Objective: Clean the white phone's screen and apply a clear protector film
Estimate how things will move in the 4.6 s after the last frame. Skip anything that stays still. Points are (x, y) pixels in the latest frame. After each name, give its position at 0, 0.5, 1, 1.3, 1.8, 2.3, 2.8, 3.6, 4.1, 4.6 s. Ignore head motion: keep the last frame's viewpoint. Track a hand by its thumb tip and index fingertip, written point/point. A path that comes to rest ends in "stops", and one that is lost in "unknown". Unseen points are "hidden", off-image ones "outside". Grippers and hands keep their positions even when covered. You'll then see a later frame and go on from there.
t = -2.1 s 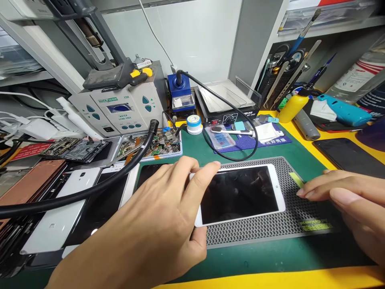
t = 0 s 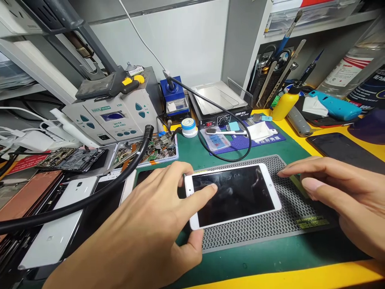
white smartphone: (232, 195) (233, 195) (230, 195) (230, 195) (229, 198) (236, 190) (244, 181) (235, 198) (234, 201) (236, 207)
small white cleaning wipe: (259, 131) (259, 131) (259, 131) (259, 131) (259, 131) (259, 131) (259, 131) (259, 131) (263, 126) (255, 177)
left hand: (186, 217)/(214, 186) (186, 214)/(211, 179) (186, 215)/(211, 182) (186, 213)/(209, 181) (180, 208)/(206, 170) (186, 204)/(198, 157) (196, 204)/(201, 152) (192, 216)/(201, 169) (195, 220)/(200, 176) (204, 236)/(217, 214)
right hand: (301, 180)/(287, 176) (316, 213)/(283, 202) (306, 217)/(280, 204) (309, 219)/(281, 204) (312, 193)/(294, 165) (298, 197)/(268, 162) (296, 137)/(275, 148) (271, 149)/(268, 167) (260, 121)/(260, 116) (277, 188)/(263, 187)

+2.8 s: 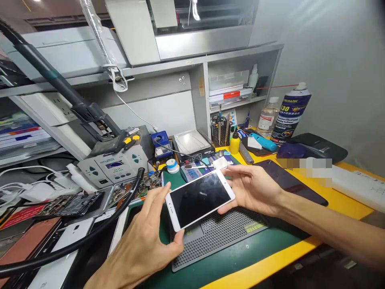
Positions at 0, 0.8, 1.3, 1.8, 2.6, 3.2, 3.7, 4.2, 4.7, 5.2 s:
white smartphone: (200, 199) (202, 215) (201, 218) (199, 220) (186, 219) (183, 214) (185, 215) (192, 216) (196, 216) (197, 214)
small white cleaning wipe: (220, 163) (220, 163) (222, 159) (215, 197) (197, 203) (191, 205) (194, 207) (198, 207) (199, 215) (201, 214)
left hand: (173, 223)/(172, 183) (172, 238)/(177, 196) (173, 239)/(177, 202) (178, 248)/(188, 229) (183, 262)/(194, 244) stops
right hand: (225, 168)/(214, 176) (220, 176)/(223, 189) (217, 157)/(218, 153) (222, 201)/(217, 203) (195, 226)/(188, 214) (192, 233)/(183, 213) (201, 236)/(189, 214) (201, 240)/(192, 213) (203, 249)/(194, 217) (204, 249)/(195, 217)

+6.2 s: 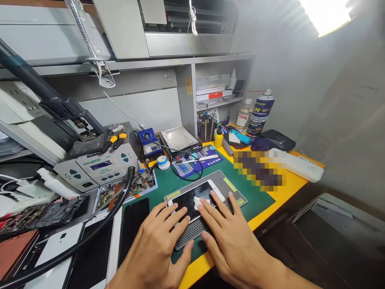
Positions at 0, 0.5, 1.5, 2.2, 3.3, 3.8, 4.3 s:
small white cleaning wipe: (199, 202) (196, 205) (205, 196) (208, 182) (210, 182) (209, 202) (215, 197)
right hand: (205, 235)/(195, 209) (202, 236)/(193, 208) (209, 219)/(201, 198) (209, 201)/(204, 186) (215, 201)/(207, 186) (220, 227)/(207, 204) (219, 222)/(208, 200)

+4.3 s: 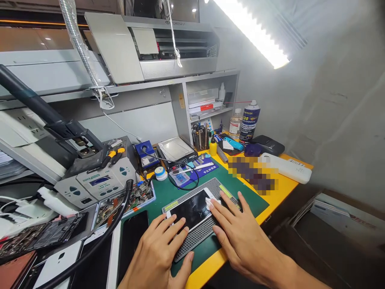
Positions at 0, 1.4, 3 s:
left hand: (184, 250)/(191, 230) (184, 250)/(191, 230) (217, 262)/(213, 239)
right hand: (215, 229)/(204, 208) (212, 230)/(200, 212) (222, 223)/(208, 212)

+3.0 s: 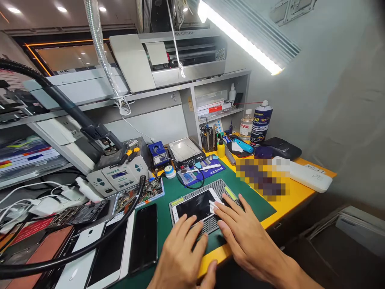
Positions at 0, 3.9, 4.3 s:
small white cleaning wipe: (214, 206) (173, 209) (180, 203)
left hand: (214, 257)/(212, 236) (253, 253)/(244, 233) (261, 249)/(247, 214)
right hand: (221, 222)/(210, 211) (178, 234)/(173, 214) (180, 223)/(177, 207)

